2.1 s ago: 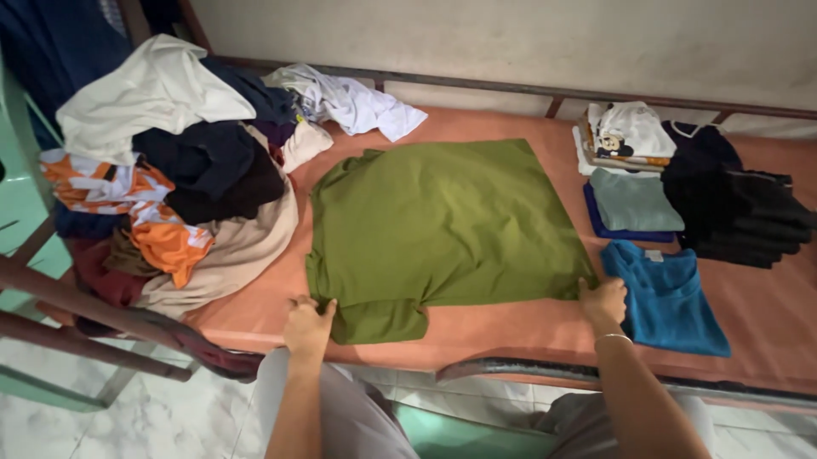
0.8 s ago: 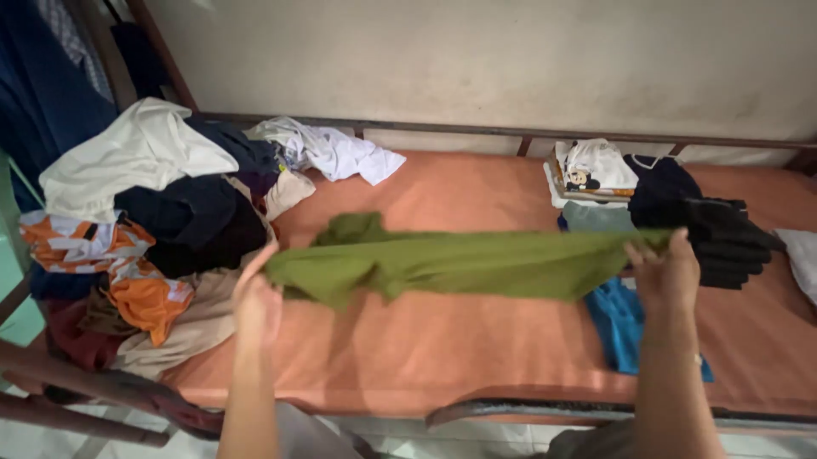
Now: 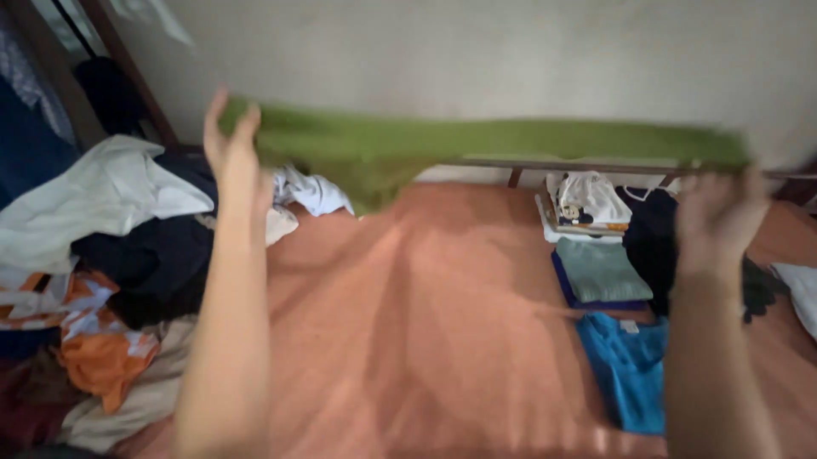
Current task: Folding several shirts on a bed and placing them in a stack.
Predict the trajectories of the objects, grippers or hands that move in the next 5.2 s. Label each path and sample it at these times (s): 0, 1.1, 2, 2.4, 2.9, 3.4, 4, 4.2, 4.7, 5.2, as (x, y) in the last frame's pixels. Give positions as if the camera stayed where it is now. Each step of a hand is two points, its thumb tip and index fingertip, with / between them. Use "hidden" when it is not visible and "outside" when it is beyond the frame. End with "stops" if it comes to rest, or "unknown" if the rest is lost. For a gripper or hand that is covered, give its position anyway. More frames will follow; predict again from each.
olive green T-shirt: (466, 140) (423, 316) (421, 331) (417, 326) (421, 311) (420, 310) (416, 319) (416, 319) (424, 326) (428, 324)
left hand: (254, 113)/(226, 87) (264, 411)/(280, 379) (245, 426)/(264, 413) (256, 365)/(270, 354) (279, 309)/(287, 304) (287, 301)/(288, 301) (279, 347)/(261, 347) (266, 363)/(252, 358) (306, 344)/(280, 350) (307, 343)/(301, 330)
right hand: (758, 161)/(740, 137) (595, 375)/(593, 363) (631, 420)/(633, 409) (603, 351)/(600, 346) (568, 303)/(574, 303) (558, 303)/(569, 304) (496, 346)/(530, 318) (499, 361)/(535, 326) (388, 352)/(388, 350) (365, 346)/(378, 348)

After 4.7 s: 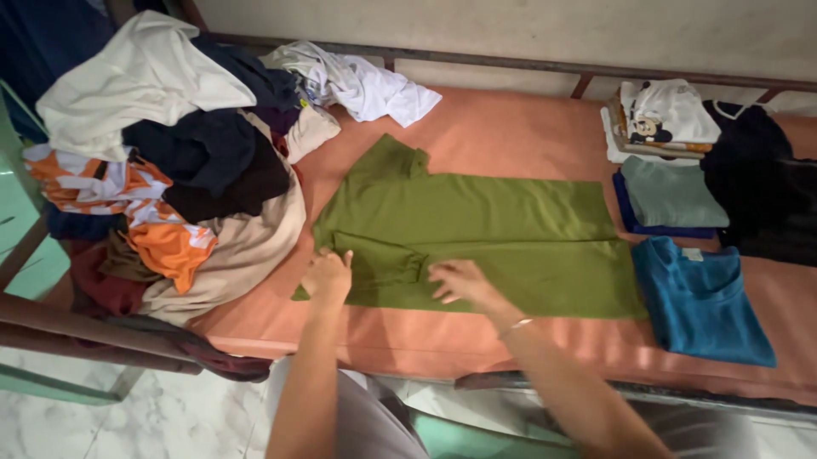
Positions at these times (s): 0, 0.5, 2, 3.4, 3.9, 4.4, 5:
olive green T-shirt: (472, 245) (479, 243) (462, 244) (466, 246) (477, 251) (472, 269) (475, 272)
left hand: (349, 252)/(324, 255) (352, 251)/(346, 237) (410, 265)/(390, 235) (361, 178)/(332, 168) (356, 160)/(346, 154) (328, 245)/(319, 225) (335, 285)/(322, 267)
right hand: (434, 267)/(433, 265) (410, 259)/(423, 262) (569, 253)/(600, 238) (587, 198)/(584, 177) (596, 190)/(605, 181) (643, 253)/(647, 247) (637, 293)/(637, 282)

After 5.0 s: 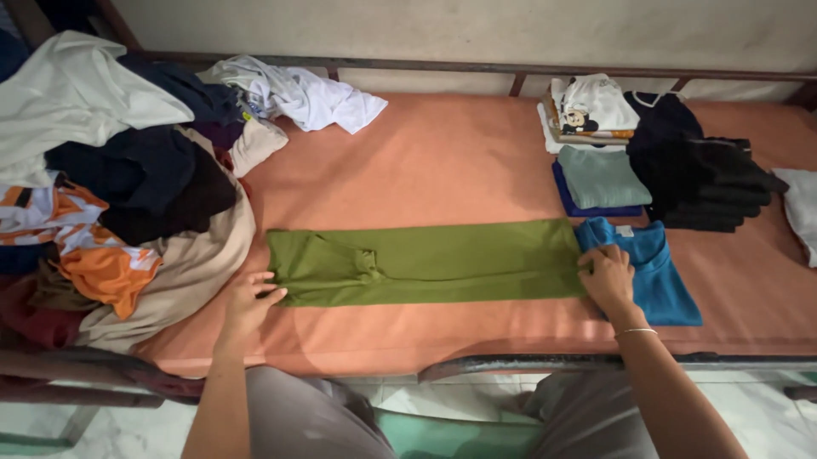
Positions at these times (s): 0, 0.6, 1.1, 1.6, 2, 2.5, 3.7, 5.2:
olive green T-shirt: (428, 265) (420, 263) (430, 256) (423, 261) (419, 263) (419, 263) (422, 265) (379, 263)
left hand: (286, 290)/(272, 273) (289, 269)/(277, 265) (305, 247)/(292, 249) (324, 257)/(321, 250) (351, 262)/(322, 234) (345, 259)/(318, 233) (439, 257)/(421, 230) (398, 244)/(392, 242)
right hand: (582, 272)/(581, 261) (546, 263)/(551, 247) (350, 247)/(359, 245) (351, 264)/(351, 247) (401, 248)/(423, 224) (545, 246)/(558, 226) (555, 261)/(590, 248) (488, 244)/(490, 238)

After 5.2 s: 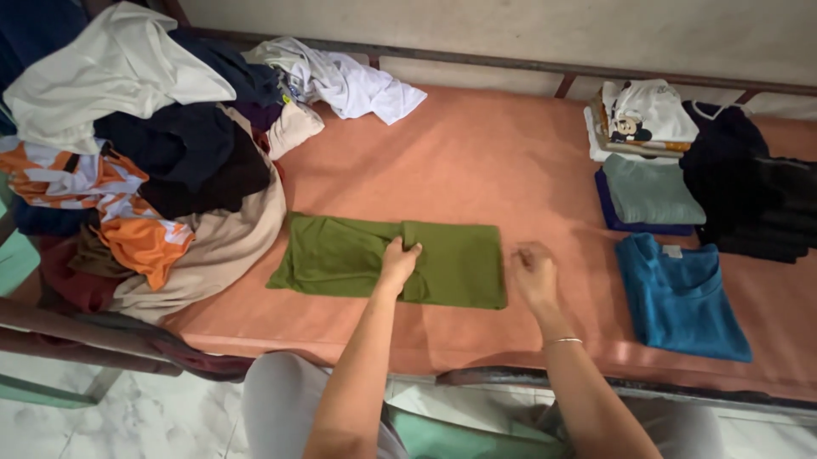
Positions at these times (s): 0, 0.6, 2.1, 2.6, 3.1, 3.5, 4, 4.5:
olive green T-shirt: (398, 260) (400, 260) (410, 260) (410, 260) (410, 260) (410, 260) (424, 258) (423, 262)
left hand: (419, 243)/(413, 240) (409, 277)/(406, 229) (375, 268)/(363, 253) (474, 260)/(467, 233) (484, 248)/(460, 220) (445, 279)/(423, 268) (444, 261)/(423, 259) (432, 255)/(430, 249)
right hand: (515, 251)/(516, 244) (455, 305)/(487, 253) (448, 248)/(458, 236) (489, 256)/(498, 256) (512, 264)/(522, 275) (514, 262)/(530, 247) (517, 261)/(520, 255) (518, 262)/(520, 257)

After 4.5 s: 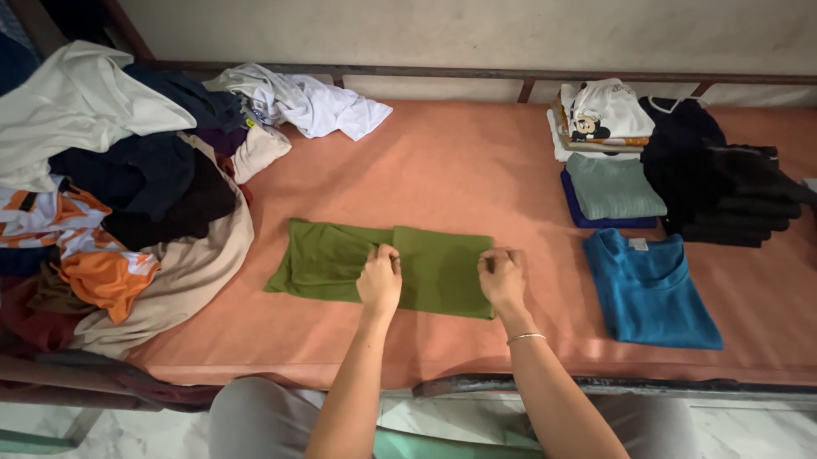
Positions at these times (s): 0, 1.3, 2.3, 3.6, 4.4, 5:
olive green T-shirt: (389, 268) (419, 281) (406, 283) (413, 287) (415, 284) (423, 271)
left hand: (397, 260)/(394, 254) (412, 238)/(430, 237) (367, 265)/(365, 261) (395, 265)/(371, 238) (392, 282)/(375, 257) (381, 271)/(397, 276)
right hand: (483, 261)/(486, 255) (444, 241)/(463, 230) (411, 289)/(425, 259) (430, 272)/(461, 247) (440, 274)/(469, 249) (437, 266)/(435, 247)

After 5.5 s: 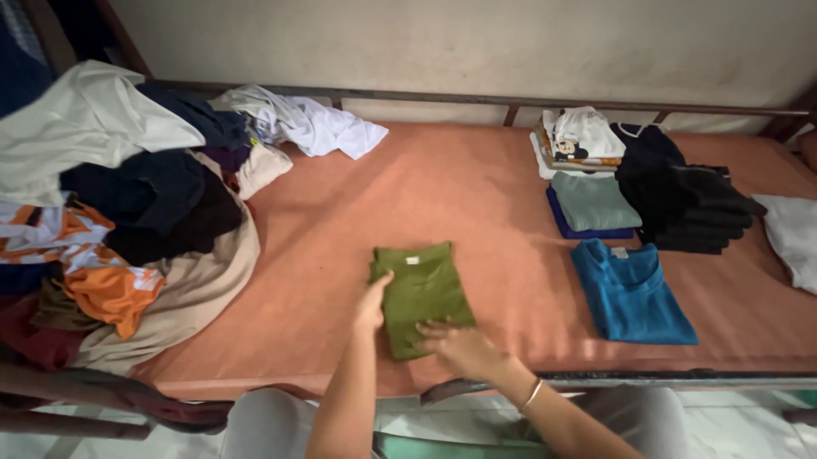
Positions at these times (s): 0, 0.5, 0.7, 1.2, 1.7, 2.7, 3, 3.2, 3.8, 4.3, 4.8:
olive green T-shirt: (423, 300) (422, 294) (422, 294) (422, 294) (429, 295) (648, 250) (633, 293) (628, 292) (628, 290) (631, 290) (636, 292)
left hand: (395, 266)/(406, 267) (416, 286)/(404, 260) (422, 301)/(402, 273) (416, 292)/(389, 269) (408, 294)/(395, 291) (615, 254)/(606, 231) (608, 299)/(588, 274) (606, 279)/(589, 275) (606, 282)/(581, 263) (610, 282)/(589, 252) (633, 292)/(620, 260)
right hand: (443, 354)/(416, 337) (432, 290)/(432, 266) (417, 283)/(420, 259) (422, 260)/(423, 249) (440, 286)/(450, 281) (681, 250)/(673, 235) (665, 292)/(656, 287) (664, 275)/(648, 284) (648, 265)/(644, 265) (665, 269)/(676, 263) (631, 284)/(655, 265)

